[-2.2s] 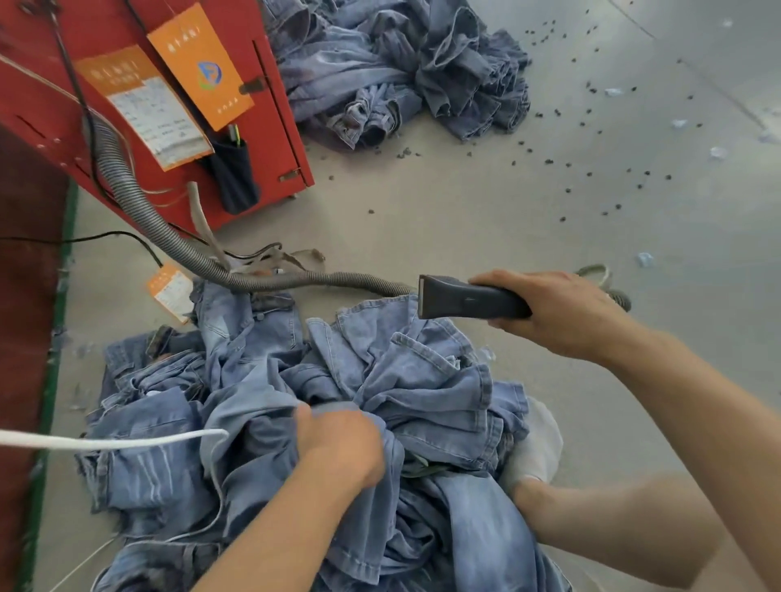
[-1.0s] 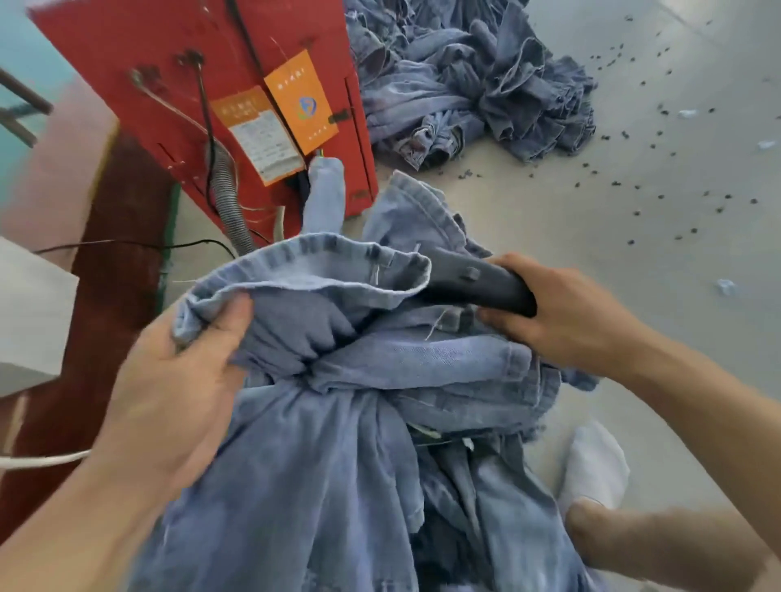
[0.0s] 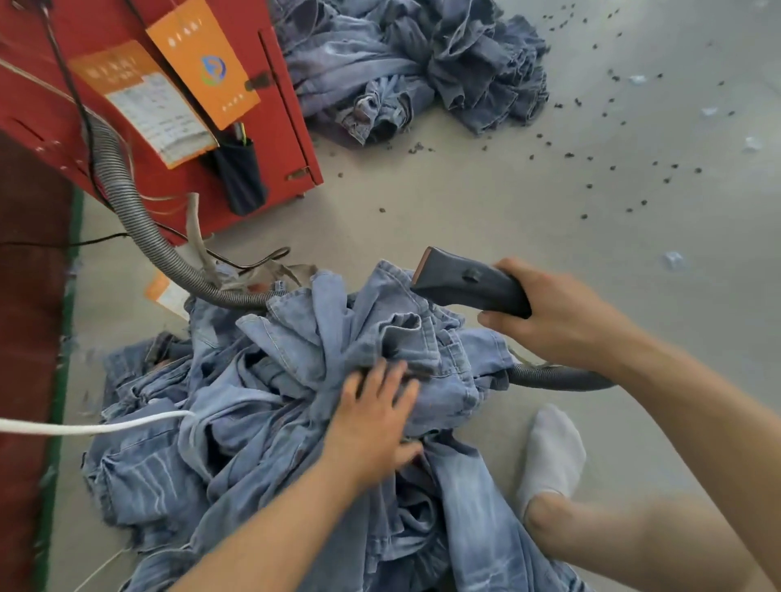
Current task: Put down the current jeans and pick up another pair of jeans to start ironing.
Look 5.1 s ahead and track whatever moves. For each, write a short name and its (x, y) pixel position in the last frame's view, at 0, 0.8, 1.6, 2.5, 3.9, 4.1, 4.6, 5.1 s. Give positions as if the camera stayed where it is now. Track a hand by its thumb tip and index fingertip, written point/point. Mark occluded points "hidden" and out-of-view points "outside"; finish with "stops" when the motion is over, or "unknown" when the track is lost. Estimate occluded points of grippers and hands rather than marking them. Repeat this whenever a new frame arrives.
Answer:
black handheld trimmer with hose: (471, 282) (468, 288) (340, 286) (338, 302) (356, 308) (414, 282) (416, 303) (392, 279)
bundle of blue jeans: (360, 397) (345, 407) (337, 404) (337, 415) (342, 403) stops
left hand: (415, 436)/(412, 388) (315, 356)/(281, 328) (286, 377)/(283, 341) (312, 374)/(308, 331) (320, 363)/(323, 356) (318, 359)/(305, 364) (328, 373)/(332, 366) (313, 390)/(339, 376)
right hand: (481, 314)/(485, 287) (475, 321)/(479, 294) (345, 310)/(356, 293) (347, 328)/(352, 306) (362, 330)/(370, 307) (418, 308)/(425, 293) (417, 331)/(432, 318) (393, 313)/(402, 298)

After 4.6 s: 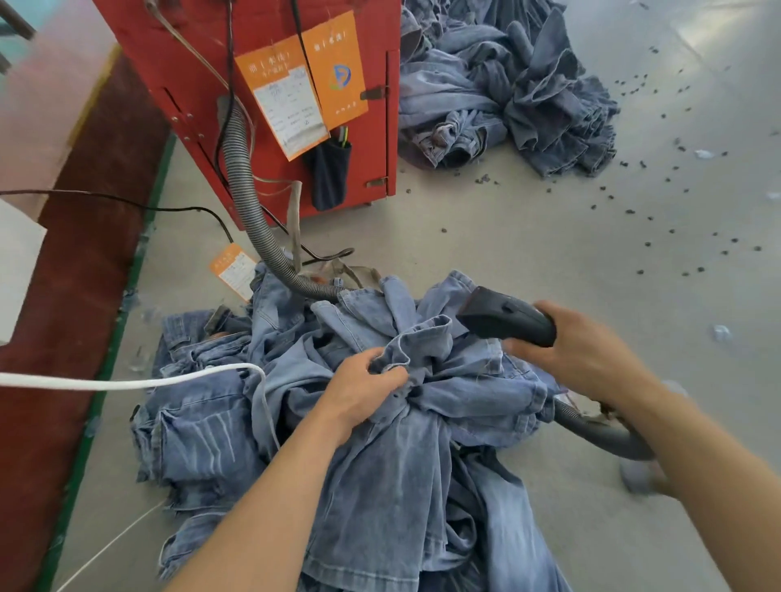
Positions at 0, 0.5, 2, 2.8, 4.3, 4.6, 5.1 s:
black handheld trimmer with hose: (506, 317) (499, 288) (441, 365) (500, 352) (400, 333) (449, 359) (512, 312)
bundle of blue jeans: (409, 403) (408, 403) (409, 416) (411, 409) (406, 426) (411, 428) (417, 421)
left hand: (408, 369)/(411, 363) (385, 383)/(416, 373) (376, 366)/(398, 351) (373, 341)/(376, 343) (384, 399)/(403, 369) (383, 394)/(400, 361) (346, 406)/(342, 371)
right hand: (503, 343)/(520, 334) (493, 321)/(506, 308) (447, 389)/(452, 363) (505, 380)/(508, 356) (406, 359)/(414, 335) (457, 386)/(459, 363) (507, 340)/(519, 324)

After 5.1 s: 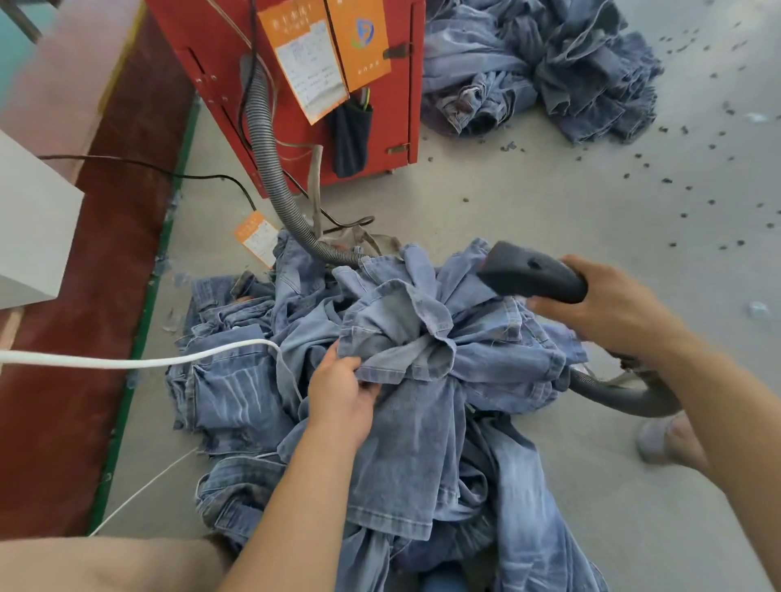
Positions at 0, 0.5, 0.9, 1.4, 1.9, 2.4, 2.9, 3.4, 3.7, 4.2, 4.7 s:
black handheld trimmer with hose: (532, 275) (512, 245) (561, 306) (585, 299) (592, 294) (588, 282) (592, 333) (582, 316) (557, 302) (569, 253) (565, 255)
left hand: (365, 364)/(361, 331) (344, 377)/(339, 349) (422, 323)/(406, 327) (352, 421)/(353, 402) (430, 271)/(403, 275) (418, 342)/(408, 297) (487, 439)/(475, 351) (460, 270)/(430, 304) (467, 283)/(460, 311) (476, 319)/(488, 347) (452, 308)/(472, 325)
right hand: (526, 303)/(538, 287) (508, 275)/(520, 255) (561, 333)/(568, 313) (578, 325)/(591, 308) (583, 322)/(598, 306) (577, 315)/(588, 290) (590, 371)/(593, 336) (571, 353)/(580, 320) (556, 329)/(565, 316) (556, 281)/(578, 279) (553, 282)/(570, 274)

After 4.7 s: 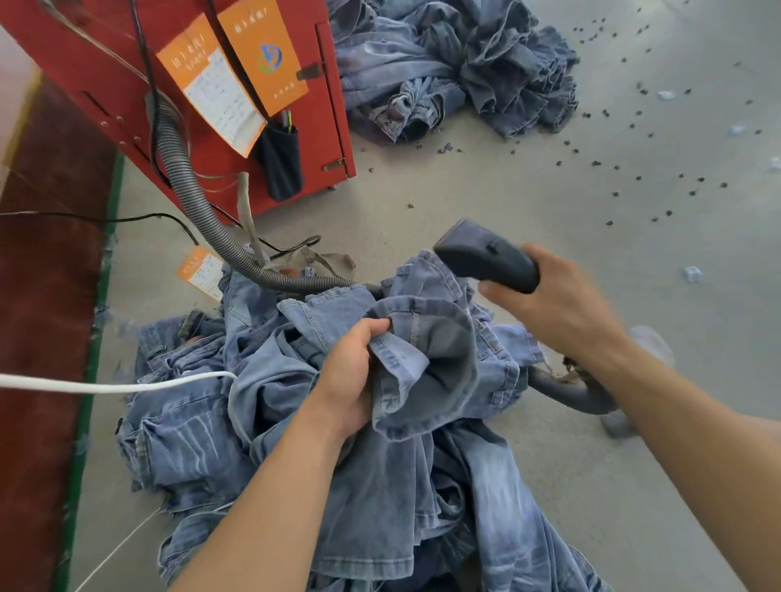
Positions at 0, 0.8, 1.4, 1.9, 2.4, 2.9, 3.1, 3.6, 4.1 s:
black handheld trimmer with hose: (488, 258) (466, 308) (481, 233) (458, 244) (514, 300) (531, 296) (537, 295) (502, 323) (478, 327)
bundle of blue jeans: (390, 397) (371, 392) (371, 396) (384, 402) (385, 390) (400, 383) (393, 380) (389, 395) (388, 397)
left hand: (390, 325)/(417, 336) (315, 304)/(324, 292) (329, 349)/(323, 358) (254, 451)/(298, 474) (385, 412)/(360, 362) (473, 327)/(453, 315) (464, 368)/(450, 360) (424, 359)/(404, 376) (411, 371)/(424, 353)
right hand: (481, 285)/(495, 275) (466, 340)/(472, 316) (467, 262)/(489, 256) (452, 275)/(468, 261) (513, 329)/(518, 308) (526, 326)/(537, 308) (530, 322)/(541, 305) (505, 351)/(508, 329) (483, 350)/(489, 335)

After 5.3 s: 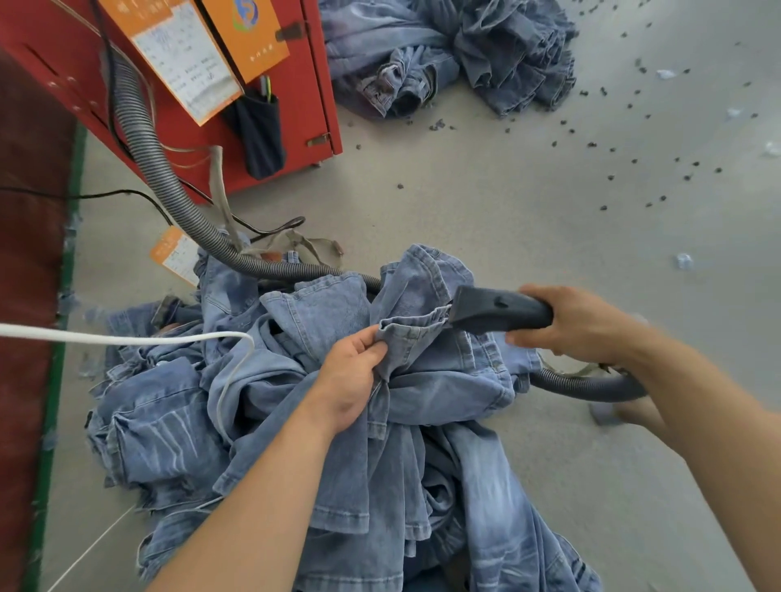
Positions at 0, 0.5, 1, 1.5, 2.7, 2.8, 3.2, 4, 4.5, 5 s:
black handheld trimmer with hose: (500, 310) (515, 264) (443, 283) (422, 332) (404, 314) (426, 272) (531, 299) (565, 304) (504, 336) (459, 325)
left hand: (387, 344)/(408, 331) (392, 319)/(402, 321) (343, 336)/(371, 334) (337, 345)/(365, 343) (340, 357)/(362, 346) (339, 359)/(359, 337) (433, 468)/(406, 427) (468, 374)/(467, 349) (394, 346)/(415, 343) (402, 357)/(428, 361)
right hand: (505, 336)/(510, 320) (510, 293)/(521, 278) (446, 313)/(451, 291) (436, 355)/(429, 334) (419, 340)/(415, 317) (436, 307)/(432, 281) (528, 326)/(537, 311) (563, 333)/(570, 315) (513, 363)/(508, 343) (468, 351)/(474, 334)

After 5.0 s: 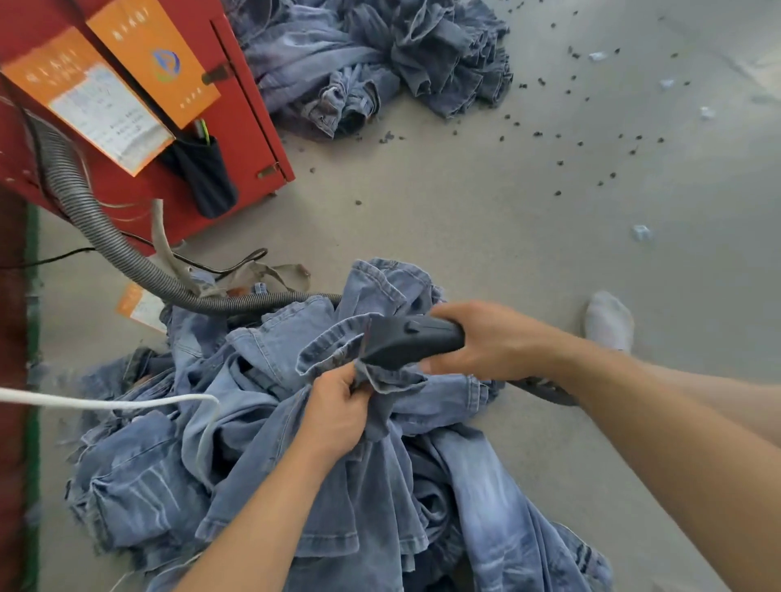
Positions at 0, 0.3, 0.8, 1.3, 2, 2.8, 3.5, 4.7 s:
black handheld trimmer with hose: (412, 338) (487, 278) (538, 356) (522, 315) (478, 314) (489, 304) (385, 260) (382, 302)
bundle of blue jeans: (348, 403) (347, 405) (357, 395) (349, 390) (351, 393) (347, 399) (341, 394) (334, 424)
left hand: (369, 376)/(392, 377) (353, 363)/(355, 340) (454, 388)/(441, 343) (441, 373)/(432, 358) (422, 393)/(424, 375) (377, 530)/(373, 530) (314, 326)/(305, 299) (313, 428)/(292, 428)
right hand: (425, 362)/(429, 344) (487, 304)/(488, 290) (535, 381)/(531, 365) (512, 332)/(518, 331) (475, 338)/(480, 331) (487, 329)/(497, 321) (385, 294)/(395, 283) (395, 333)/(395, 317)

